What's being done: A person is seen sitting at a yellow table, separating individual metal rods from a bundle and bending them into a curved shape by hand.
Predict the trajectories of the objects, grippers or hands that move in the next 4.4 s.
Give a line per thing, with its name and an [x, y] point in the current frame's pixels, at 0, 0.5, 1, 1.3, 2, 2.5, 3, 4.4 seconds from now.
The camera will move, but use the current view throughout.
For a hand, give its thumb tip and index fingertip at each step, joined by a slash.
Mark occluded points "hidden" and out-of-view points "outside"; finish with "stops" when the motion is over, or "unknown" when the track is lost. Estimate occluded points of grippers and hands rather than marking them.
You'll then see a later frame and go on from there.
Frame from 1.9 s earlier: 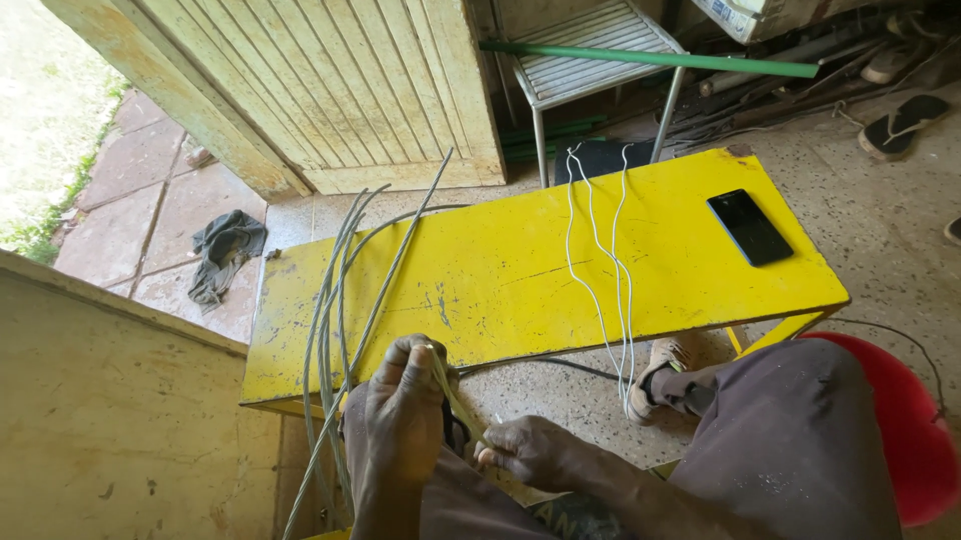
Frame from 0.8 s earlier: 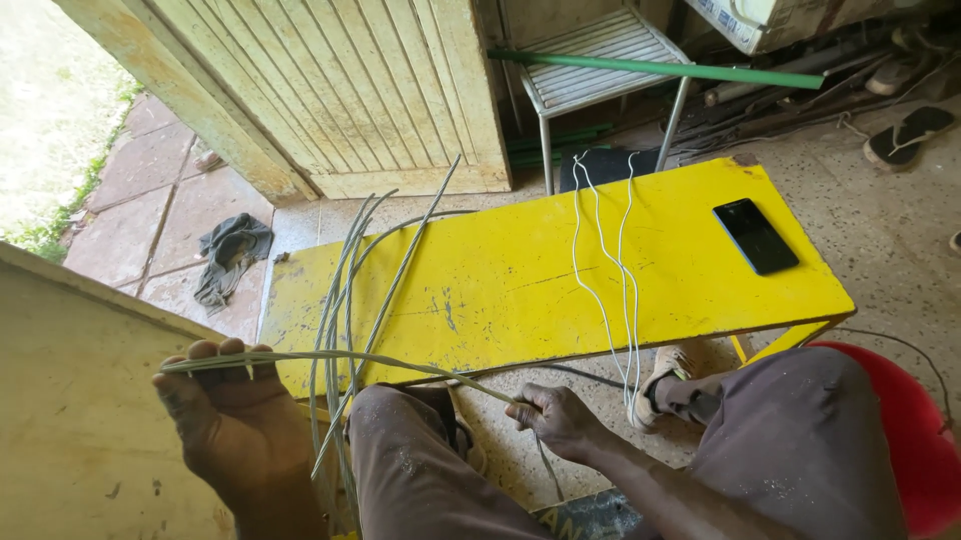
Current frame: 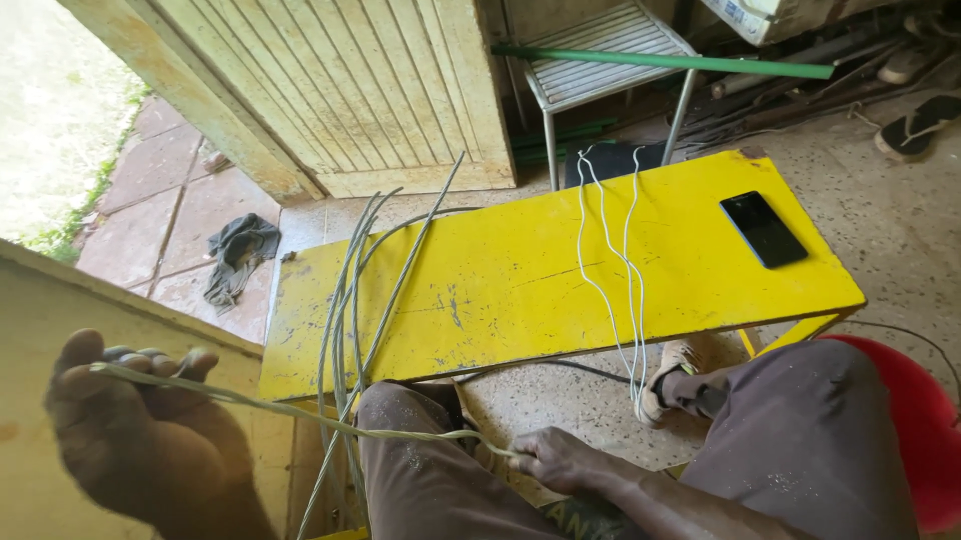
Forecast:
twisted bundle of metal wires: [383, 434] [359, 411] [347, 377] [339, 417] [377, 392] [389, 384] [397, 387] [359, 354]
left hand: [96, 367]/[93, 360] [113, 394]/[122, 378] [108, 378]/[114, 357] [113, 364]/[146, 353] [315, 345]/[321, 355] [340, 335]/[346, 342] [353, 355]/[366, 333] [380, 339]/[421, 349]
right hand: [508, 462]/[526, 475] [524, 380]/[548, 425] [510, 416]/[527, 435] [508, 422]/[552, 430] [521, 410]/[528, 443] [500, 455]/[548, 464] [516, 424]/[544, 437] [554, 360]/[544, 343]

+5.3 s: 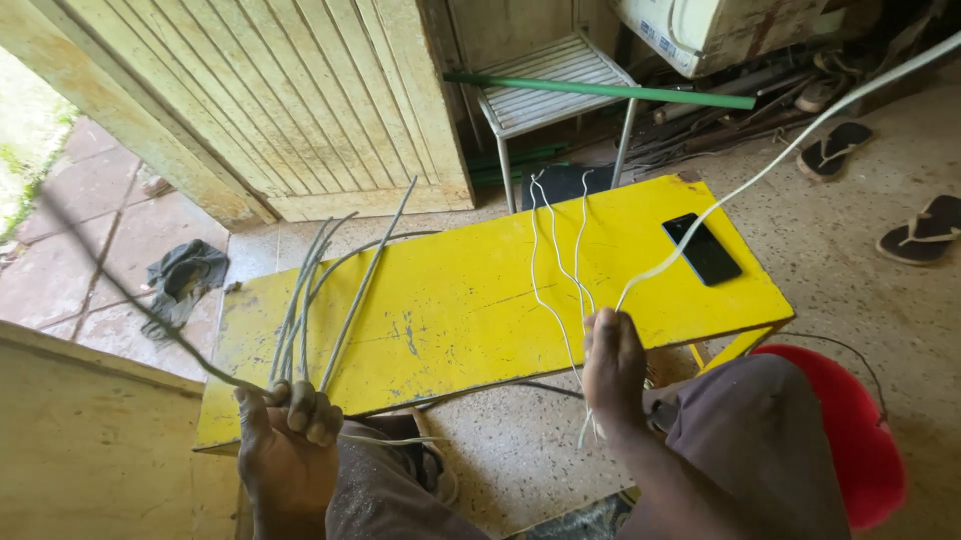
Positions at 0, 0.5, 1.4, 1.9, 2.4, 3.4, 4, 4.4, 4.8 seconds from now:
twisted bundle of metal wires: [263, 393] [328, 388] [491, 353] [460, 432] [457, 447] [379, 413] [310, 447] [283, 525] [284, 469]
wavy silver wire strand: [683, 247] [601, 310] [595, 299] stops
left hand: [238, 388]/[283, 397] [330, 385]/[359, 394] [445, 394]/[451, 390] [434, 360]/[442, 351] [435, 376]/[442, 374] [59, 393]/[73, 386] outside outside outside
right hand: [605, 319]/[584, 326] [595, 323]/[601, 325] [473, 418]/[483, 438] [451, 461]/[490, 461] [453, 477]/[487, 475] [472, 472]/[482, 469] [450, 478]/[454, 490] [433, 534]/[442, 534] [484, 471]/[480, 467]

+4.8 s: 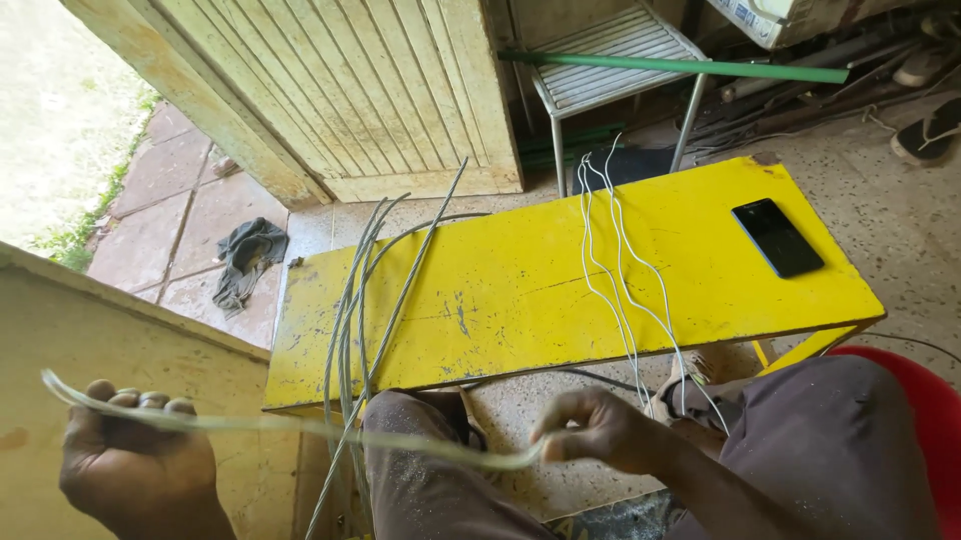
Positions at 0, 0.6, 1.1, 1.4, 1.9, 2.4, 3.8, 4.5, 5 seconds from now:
twisted bundle of metal wires: [353, 435] [363, 440] [412, 366] [422, 399] [423, 388] [451, 368] [518, 370] [596, 303] [488, 354]
wavy silver wire strand: hidden hidden hidden hidden hidden [359, 380] [633, 294] stops
left hand: [93, 401]/[107, 391] [169, 376]/[181, 343] [326, 348]/[304, 310] [353, 337]/[314, 308] [410, 371]/[403, 323] [472, 374]/[453, 371] [608, 463]/[603, 446] [514, 336]/[513, 310] [363, 322]/[378, 307]
right hand: [542, 454]/[537, 450] [517, 460]/[524, 485] [529, 397]/[519, 430] [511, 434]/[511, 444] [520, 403]/[512, 427] [537, 380]/[534, 393] [576, 356]/[541, 368] [599, 318]/[578, 317] [540, 401]/[537, 393]

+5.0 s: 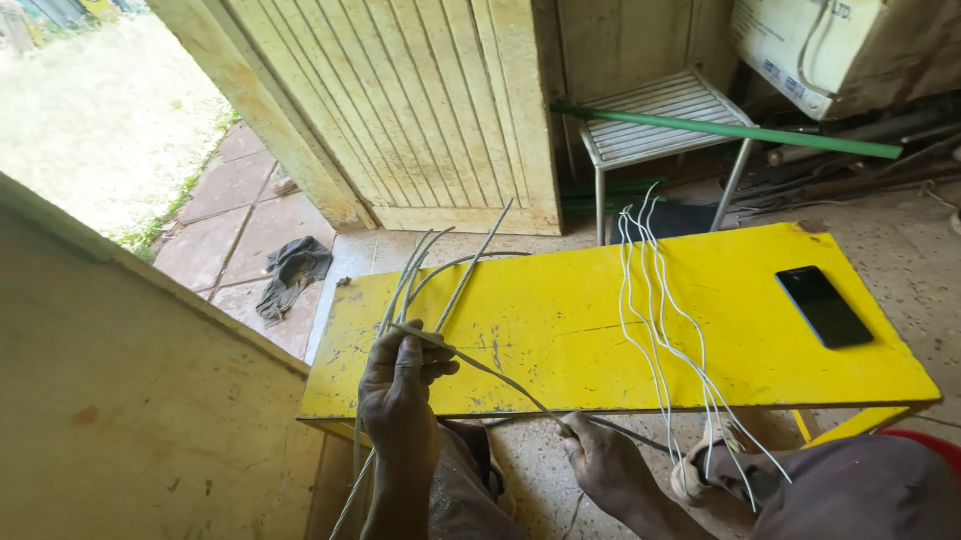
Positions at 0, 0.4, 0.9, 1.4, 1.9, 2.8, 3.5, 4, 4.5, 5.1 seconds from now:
twisted bundle of metal wires: [518, 388] [518, 389] [489, 452] [524, 379] [470, 385] [417, 370] [450, 400] [482, 396] [477, 377] [676, 316]
left hand: [408, 345]/[423, 332] [387, 352]/[409, 354] [353, 359]/[376, 366] [393, 369]/[407, 350] [260, 353]/[268, 352] [136, 395]/[177, 375] [327, 363]/[349, 366] [479, 379]/[498, 372] [476, 374]/[499, 376] [539, 395]/[507, 347]
right hand: [564, 444]/[562, 435] [571, 434]/[563, 413] [537, 482]/[542, 480] [577, 426]/[558, 395] [552, 431]/[550, 413] [592, 404]/[575, 434] [556, 452]/[544, 463] [541, 462]/[528, 465] [544, 442]/[536, 433] [687, 355]/[679, 342]

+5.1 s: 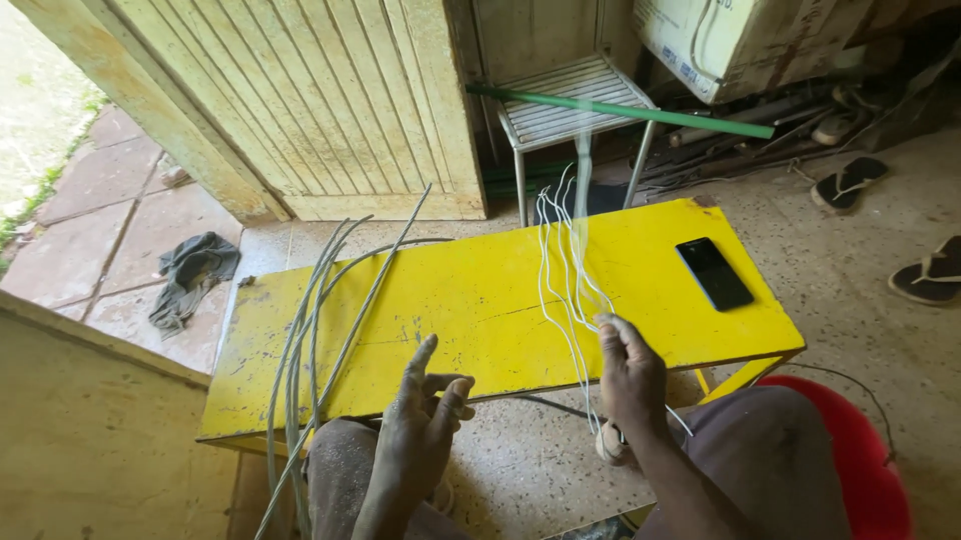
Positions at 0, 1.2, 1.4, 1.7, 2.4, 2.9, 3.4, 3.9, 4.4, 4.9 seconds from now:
twisted bundle of metal wires: [595, 293] [558, 316] [549, 313] [546, 313] [553, 323] stops
thick twisted steel cable: [290, 375] [290, 375] [290, 375] [294, 389] [363, 420] [566, 454] [615, 425] [630, 402] [639, 423] [635, 418]
left hand: [463, 385]/[430, 338] [324, 377]/[321, 363] [304, 384]/[299, 371] [318, 375]/[320, 373] [369, 443]/[359, 428] [512, 500]/[503, 461] [284, 439]/[252, 405] [266, 439]/[294, 423] [287, 416]/[318, 423] [306, 416]/[325, 422]
right hand: [606, 330]/[599, 317] [593, 343]/[603, 325] [585, 343]/[587, 326] [558, 360]/[558, 344] [523, 372]/[498, 370] [634, 336]/[599, 312] [696, 304]/[668, 296] [716, 306]/[693, 301] [737, 309]/[700, 306] [730, 314]/[702, 309]

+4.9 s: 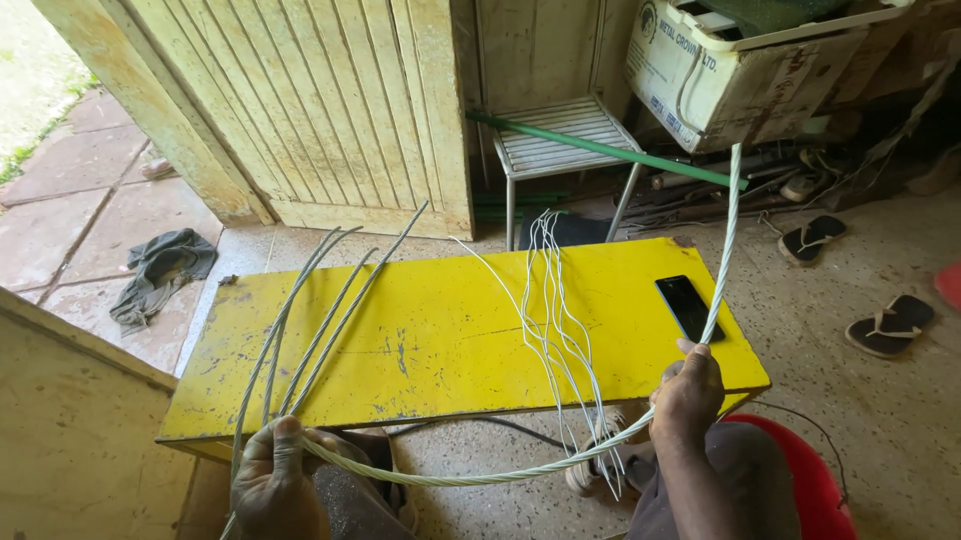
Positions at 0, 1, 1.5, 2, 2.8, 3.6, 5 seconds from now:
thick twisted steel cable: [616, 440] [584, 384] [552, 371] [633, 425] [450, 503] [464, 506] [472, 493]
left hand: [286, 420]/[305, 428] [299, 428]/[300, 407] [306, 432]/[301, 409] [340, 440]/[329, 411] [339, 364]/[353, 341] [439, 454]/[433, 439] [421, 450]/[436, 455]
right hand: [705, 348]/[678, 342] [692, 347]/[681, 348] [685, 349]/[675, 352] [724, 337]/[698, 330] [474, 521]/[472, 514] [459, 522]/[468, 529] [469, 504]/[480, 510]

